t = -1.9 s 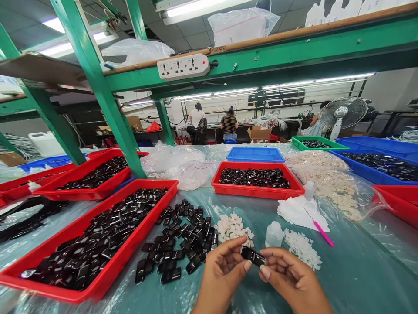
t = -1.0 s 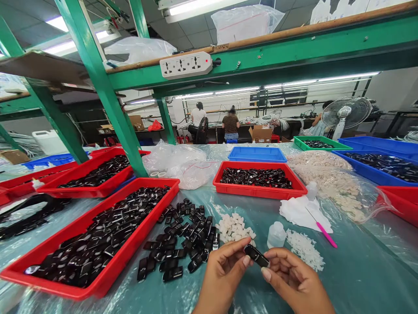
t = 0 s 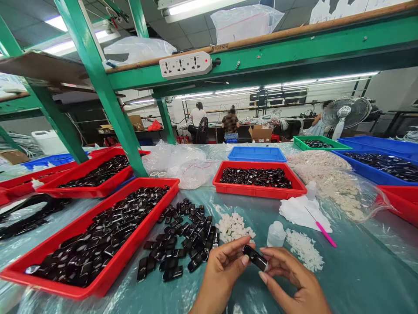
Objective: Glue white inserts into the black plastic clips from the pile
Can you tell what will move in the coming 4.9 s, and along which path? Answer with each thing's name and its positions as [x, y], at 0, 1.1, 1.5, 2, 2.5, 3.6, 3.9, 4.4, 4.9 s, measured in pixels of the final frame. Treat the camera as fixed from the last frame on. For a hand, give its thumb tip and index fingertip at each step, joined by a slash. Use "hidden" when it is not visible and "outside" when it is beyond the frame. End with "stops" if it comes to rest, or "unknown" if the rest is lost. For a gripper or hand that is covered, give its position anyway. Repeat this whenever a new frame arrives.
black plastic clip: [255, 257] [255, 259] [256, 260] [256, 258] [257, 265] [257, 271] [260, 274] [262, 274] [258, 269]
left hand: [252, 257]/[250, 239] [253, 260]/[252, 239] [253, 260]/[251, 237] [252, 255]/[250, 242] [265, 273]/[261, 264] [250, 279]/[259, 271] [257, 281]/[262, 276] [258, 284]/[265, 274] [257, 276]/[262, 267]
right hand: [263, 269]/[260, 252] [262, 272]/[258, 255] [263, 274]/[258, 258] [263, 270]/[259, 256] [267, 268]/[256, 250] [266, 274]/[253, 267] [268, 277]/[258, 279] [269, 275]/[265, 276] [274, 268]/[270, 265]

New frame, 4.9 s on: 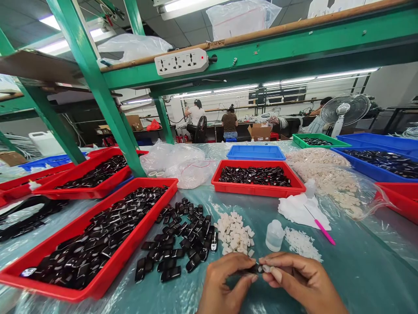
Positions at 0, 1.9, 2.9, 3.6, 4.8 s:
black plastic clip: [256, 269] [256, 277] [242, 248] [251, 259] [254, 269]
small white insert: [266, 269] [268, 280] [262, 303] stops
translucent glue bottle: [274, 235] [274, 235] [274, 235] [274, 235] [286, 253]
left hand: [255, 276]/[260, 266] [262, 281]/[257, 270] [243, 244]/[248, 243] [259, 274]/[254, 256] [259, 284]/[260, 264]
right hand: [271, 269]/[268, 265] [277, 281]/[275, 278] [278, 278]/[268, 282] [273, 241]/[274, 231] [292, 237]/[280, 238]

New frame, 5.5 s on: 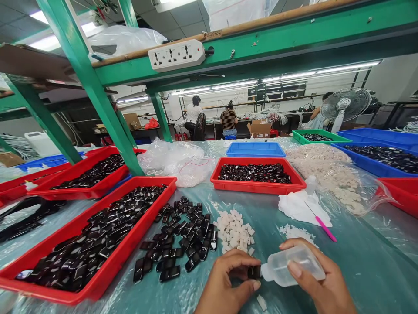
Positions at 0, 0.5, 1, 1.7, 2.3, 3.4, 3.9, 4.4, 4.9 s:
black plastic clip: [255, 272] [257, 274] [257, 274] [258, 273] [255, 271] [232, 243] [234, 244] [243, 253] [243, 253]
small white insert: [262, 303] [262, 303] [262, 303] [262, 303] [262, 303] [263, 303] [258, 303] [259, 285] [261, 286]
translucent glue bottle: [293, 266] [295, 266] [296, 267] [299, 255] [294, 233] [269, 238] stops
left hand: [262, 285]/[266, 265] [263, 288]/[267, 267] [261, 289]/[265, 267] [261, 289]/[262, 267] [262, 290]/[257, 270] [239, 242]/[240, 235] [240, 244]/[243, 237] [249, 256]/[252, 244] [248, 256]/[251, 243]
right hand: [288, 257]/[283, 252] [287, 261]/[284, 253] [287, 260]/[285, 254] [301, 245]/[290, 240] [298, 229]/[290, 225] [268, 294]/[269, 305] [269, 302]/[256, 309] [264, 285]/[260, 292] [266, 290]/[263, 303]

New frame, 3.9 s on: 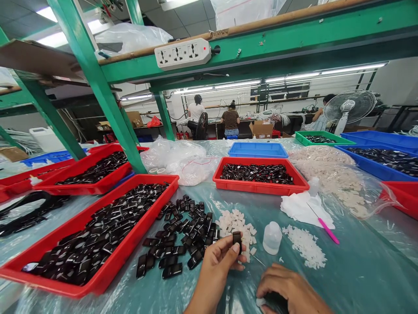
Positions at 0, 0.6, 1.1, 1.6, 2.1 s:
black plastic clip: [237, 242] [246, 251] stops
small white insert: [260, 302] [261, 284] [265, 285] [269, 280] [280, 267]
left hand: [243, 242]/[245, 236] [252, 255]/[255, 243] stops
right hand: [271, 301]/[258, 308] [267, 284]/[263, 290] [269, 289]/[266, 301] [270, 286]/[272, 284] [281, 266]/[277, 261]

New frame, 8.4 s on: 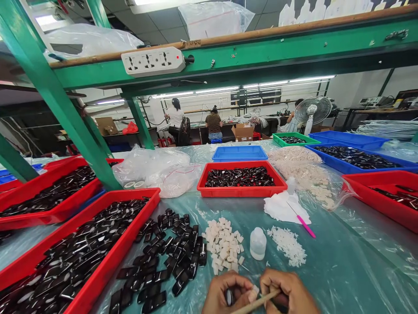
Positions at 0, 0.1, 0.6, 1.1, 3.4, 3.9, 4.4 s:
black plastic clip: hidden [225, 295] [239, 311] [240, 309] [240, 312] stops
small white insert: hidden [253, 287] [257, 308] [259, 308] hidden hidden [259, 311]
thin wooden stick: hidden [257, 275] [291, 247] [276, 250] hidden hidden [319, 252]

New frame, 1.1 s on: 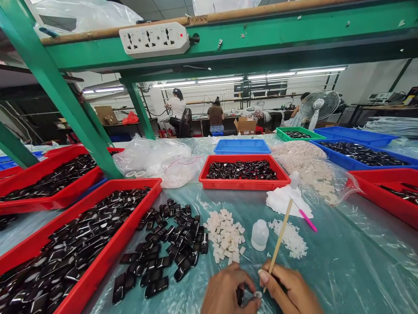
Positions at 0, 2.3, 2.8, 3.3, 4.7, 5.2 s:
small white insert: [259, 295] hidden hidden [259, 298] [250, 271] [251, 269]
thin wooden stick: [279, 242] hidden hidden [325, 245] hidden [248, 198]
left hand: [253, 304]/[257, 294] [254, 303]/[258, 299] [253, 305]/[257, 303] [255, 306]/[262, 296] [250, 268]/[242, 283] [249, 266]/[243, 275]

